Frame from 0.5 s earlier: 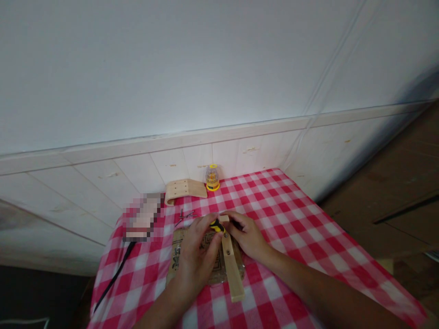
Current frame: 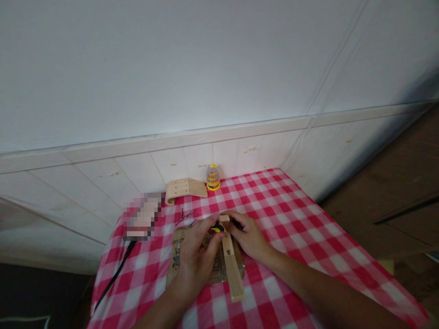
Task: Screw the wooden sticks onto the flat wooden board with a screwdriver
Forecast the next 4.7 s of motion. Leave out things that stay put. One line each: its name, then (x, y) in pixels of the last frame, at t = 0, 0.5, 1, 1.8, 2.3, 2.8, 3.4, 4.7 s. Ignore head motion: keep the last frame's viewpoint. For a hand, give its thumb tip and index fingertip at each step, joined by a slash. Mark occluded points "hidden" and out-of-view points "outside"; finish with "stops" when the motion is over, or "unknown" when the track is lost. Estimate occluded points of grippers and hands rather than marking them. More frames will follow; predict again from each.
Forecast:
yellow and black screwdriver: (217, 228) (220, 226) (217, 225) (217, 223) (213, 225) (213, 232) (221, 235) (208, 225)
left hand: (216, 230)/(218, 217) (217, 233)/(219, 217) (217, 228)/(214, 215) (216, 229)/(212, 211) (215, 230)/(209, 213) (218, 236)/(210, 215) (224, 241)/(221, 232) (213, 229)/(204, 218)

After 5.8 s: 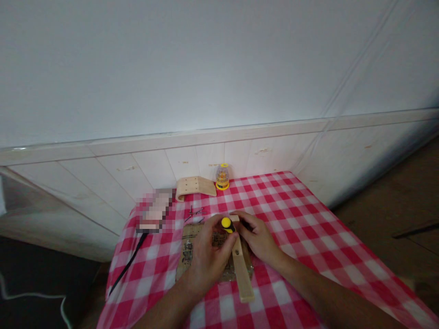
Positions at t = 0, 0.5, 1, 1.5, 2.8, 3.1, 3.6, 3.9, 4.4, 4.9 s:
left hand: (230, 231)/(225, 217) (230, 232)/(227, 218) (231, 236)/(226, 215) (233, 236)/(235, 215) (231, 237)/(234, 217) (231, 236)/(233, 216) (226, 232)/(215, 209) (227, 235)/(219, 211) (232, 239)/(226, 217) (233, 241)/(228, 216)

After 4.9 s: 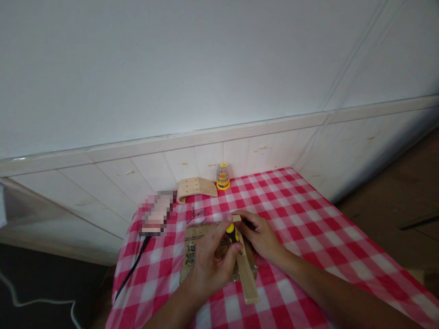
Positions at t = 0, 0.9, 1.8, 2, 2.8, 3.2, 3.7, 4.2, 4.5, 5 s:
yellow and black screwdriver: (233, 234) (223, 226) (222, 223) (223, 224) (228, 225) (230, 224) (230, 226) (231, 225) (230, 225) (225, 230)
left hand: (235, 242)/(229, 217) (225, 230)/(211, 206) (229, 227)/(215, 211) (229, 227)/(216, 212) (228, 229)/(223, 210) (227, 232)/(226, 212) (231, 228)/(231, 215) (228, 231)/(229, 214) (228, 232)/(226, 211) (228, 236)/(219, 214)

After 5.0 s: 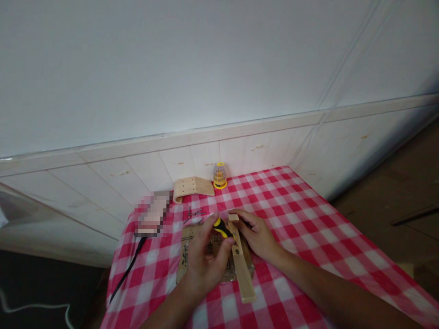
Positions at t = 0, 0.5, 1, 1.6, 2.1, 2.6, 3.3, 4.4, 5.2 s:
yellow and black screwdriver: (222, 229) (226, 234) (228, 235) (229, 236) (221, 221) (226, 225) (230, 225) (227, 224) (221, 226)
left hand: (225, 235)/(215, 213) (229, 238)/(224, 219) (233, 240)/(229, 223) (231, 241)/(231, 221) (223, 227)/(212, 209) (228, 227)/(225, 214) (230, 234)/(228, 214) (227, 230)/(222, 206) (223, 233)/(210, 206)

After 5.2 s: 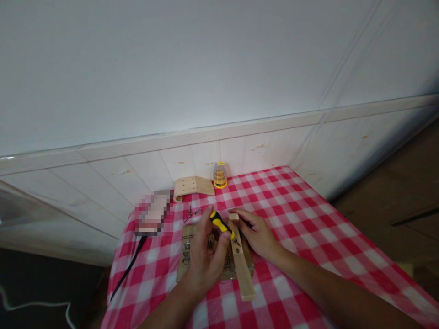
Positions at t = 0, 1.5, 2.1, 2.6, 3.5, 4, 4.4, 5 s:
yellow and black screwdriver: (222, 225) (229, 230) (221, 220) (228, 224) stops
left hand: (223, 232)/(210, 205) (229, 238)/(226, 212) (223, 226)/(212, 206) (230, 229)/(226, 212) (231, 232)/(230, 211) (230, 229)/(225, 208) (229, 230)/(225, 206) (228, 231)/(226, 210)

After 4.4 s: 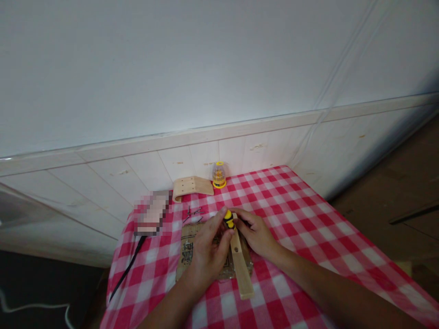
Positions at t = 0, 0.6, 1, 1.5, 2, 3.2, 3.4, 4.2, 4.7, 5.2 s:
yellow and black screwdriver: (229, 220) (228, 222) (228, 226) (228, 225) (225, 228) (226, 230) (226, 230) (223, 224) (224, 224) (226, 222)
left hand: (228, 229)/(223, 206) (227, 231)/(224, 209) (229, 230)/(228, 216) (228, 231)/(228, 211) (228, 234)/(219, 212) (229, 237)/(223, 210) (228, 239)/(221, 210) (226, 227)/(217, 212) (227, 227)/(219, 212) (226, 232)/(222, 211)

